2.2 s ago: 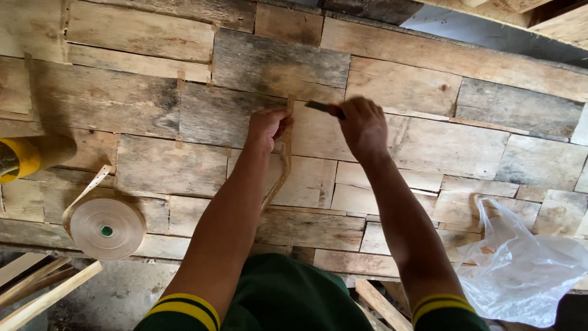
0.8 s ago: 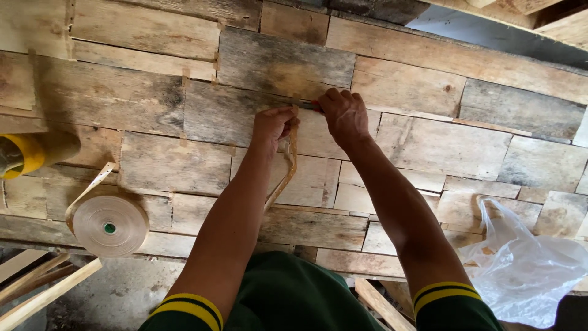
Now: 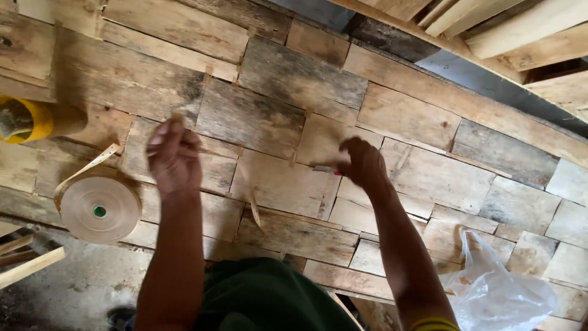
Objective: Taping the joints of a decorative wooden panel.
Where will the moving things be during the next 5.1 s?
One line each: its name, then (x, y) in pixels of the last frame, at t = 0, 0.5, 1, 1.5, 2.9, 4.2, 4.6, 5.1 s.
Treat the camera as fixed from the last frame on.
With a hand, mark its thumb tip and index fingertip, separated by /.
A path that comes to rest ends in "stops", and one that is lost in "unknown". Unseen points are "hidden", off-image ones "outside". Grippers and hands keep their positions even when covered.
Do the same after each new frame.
strip of perforated paper tape: (246, 184) (153, 178) (178, 149) (278, 143) (266, 126) (295, 32) stops
left hand: (176, 125)/(174, 121) (42, 171)/(33, 172) (156, 144)/(148, 132) (270, 148)/(271, 143) (255, 107)/(265, 93) (290, 41)/(286, 50) (286, 37)/(282, 49) (265, 46)/(262, 59)
right hand: (332, 162)/(340, 150) (306, 111)/(325, 112) (313, 120)/(318, 111) (280, 142)/(276, 127) (284, 133)/(287, 129) (298, 17)/(300, 18) (296, 18)/(299, 17) (298, 17)/outside

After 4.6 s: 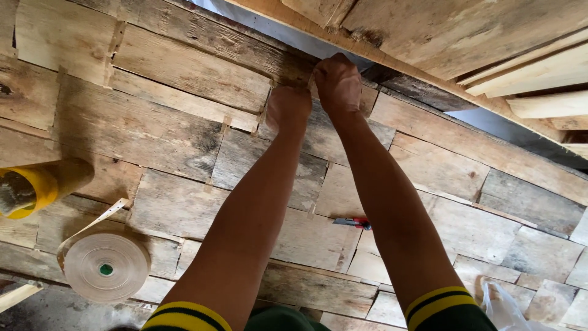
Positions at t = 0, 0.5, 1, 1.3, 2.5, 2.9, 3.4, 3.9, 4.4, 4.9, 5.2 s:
red utility knife: (358, 222) (358, 222) (358, 222) (358, 222) (358, 222) (358, 222) (360, 227) (353, 126) (332, 101) (333, 103) (354, 150)
strip of perforated paper tape: (311, 85) (315, 87) (317, 88) (310, 105) (287, 163) (281, 163) (281, 164) (284, 163) (281, 163) stops
left hand: (303, 89)/(297, 98) (279, 96)/(274, 106) (247, 112)/(242, 123) (247, 115)/(241, 127) (300, 99)/(297, 101) (299, 99)/(294, 102) (298, 101)/(296, 102) (298, 105)/(297, 103) (295, 104)/(297, 101) (296, 104)/(297, 103) (287, 100)/(287, 100)
right hand: (315, 70)/(318, 67) (317, 69)/(326, 50) (319, 66)/(341, 54) (318, 73)/(336, 53) (312, 99)/(326, 59) (346, 160)/(352, 141) (365, 231)/(368, 218) (355, 130)/(362, 126) (335, 106)/(339, 102) (340, 108)/(336, 102) (352, 149)/(353, 151)

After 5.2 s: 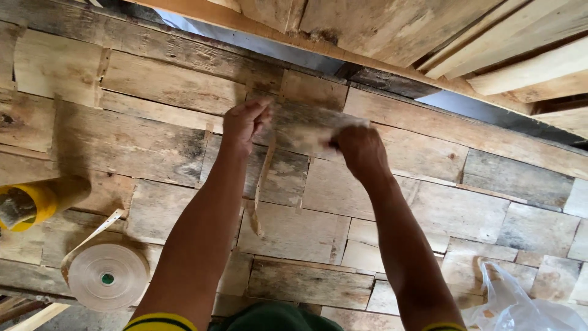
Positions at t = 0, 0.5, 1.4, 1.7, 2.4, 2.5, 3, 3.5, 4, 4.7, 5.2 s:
red utility knife: (333, 143) (354, 219) (349, 215) (353, 210) (343, 125) (344, 125) (351, 123) (354, 122) (359, 176) (354, 124) (353, 123)
strip of perforated paper tape: (265, 167) (276, 183) (172, 197) (200, 119) (220, 119) (219, 118) (222, 120) (222, 122) (229, 119) stops
left hand: (264, 104)/(265, 104) (278, 146)/(276, 139) (200, 181)/(154, 174) (284, 110)/(268, 89) (315, 102)/(282, 74) (316, 101)/(282, 74) (319, 103)/(281, 75) (320, 107)/(282, 73) (317, 108)/(289, 78) stops
right hand: (330, 143)/(332, 145) (358, 222)/(359, 211) (351, 221)/(355, 207) (355, 210)/(357, 207) (357, 136)/(351, 121) (357, 133)/(353, 120) (366, 126)/(356, 120) (365, 130)/(350, 119) (360, 180)/(357, 180) (367, 128)/(358, 121) (370, 128)/(356, 121)

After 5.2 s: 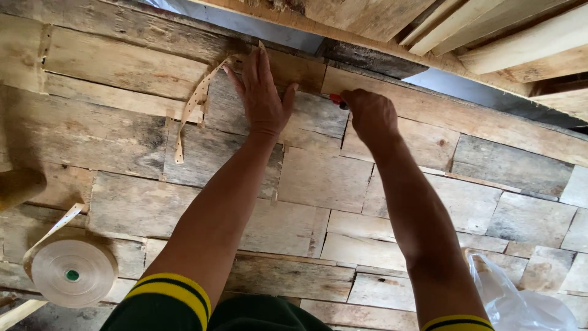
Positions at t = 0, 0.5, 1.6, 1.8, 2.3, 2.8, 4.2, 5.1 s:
red utility knife: (337, 99) (344, 96) (311, 236) (311, 236) (311, 236) (311, 236) (316, 152) (316, 154)
strip of perforated paper tape: (197, 96) (194, 94) (199, 101) (201, 102) (204, 104) stops
left hand: (296, 83)/(260, 49) (296, 84)/(263, 51) (288, 86)/(267, 57) (288, 87)/(266, 58) (310, 103)/(276, 60) (316, 110)/(284, 64) stops
right hand: (357, 105)/(342, 98) (364, 111)/(349, 100) (327, 190)/(328, 188) (327, 161)/(328, 155) (327, 156)/(329, 156) (313, 218)/(318, 209) (327, 154)/(323, 147) (326, 155)/(322, 148)

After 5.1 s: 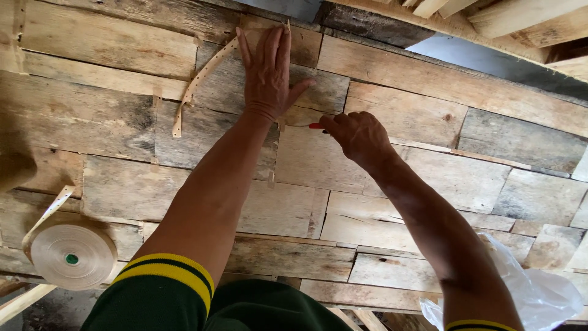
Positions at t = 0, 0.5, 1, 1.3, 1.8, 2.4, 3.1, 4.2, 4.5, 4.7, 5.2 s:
red utility knife: (318, 126) (324, 129) (336, 132) (343, 132) (356, 134) (378, 146) (328, 202) stops
left hand: (318, 80)/(285, 26) (317, 82)/(280, 25) (316, 82)/(282, 26) (316, 83)/(282, 27) (315, 83)/(280, 25) (314, 81)/(278, 23) (312, 82)/(277, 27) (305, 81)/(278, 25) stops
right hand: (329, 128)/(325, 120) (339, 132)/(328, 121) (354, 136)/(339, 125) (364, 138)/(347, 126) (376, 139)/(363, 131) (387, 149)/(372, 146) (326, 135)/(327, 134) (431, 152)/(447, 154) (420, 146)/(444, 151) (419, 145)/(443, 151) (416, 147)/(429, 151)

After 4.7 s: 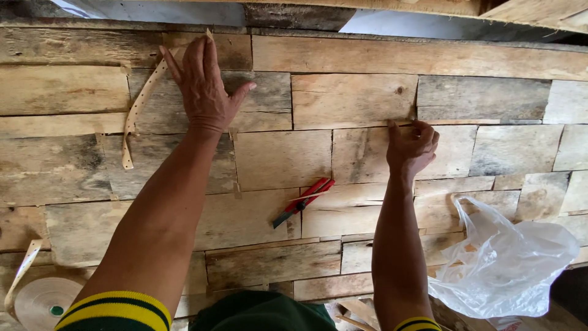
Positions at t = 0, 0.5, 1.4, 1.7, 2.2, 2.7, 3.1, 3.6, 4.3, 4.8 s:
right hand: (389, 123)/(414, 125) (385, 126)/(398, 129) (341, 132)/(339, 125) (337, 130)/(339, 125) (332, 129)/(334, 124) (331, 129)/(334, 124) (330, 129)/(332, 125) (329, 128)/(332, 123) (373, 126)/(379, 125) (375, 128)/(379, 126)

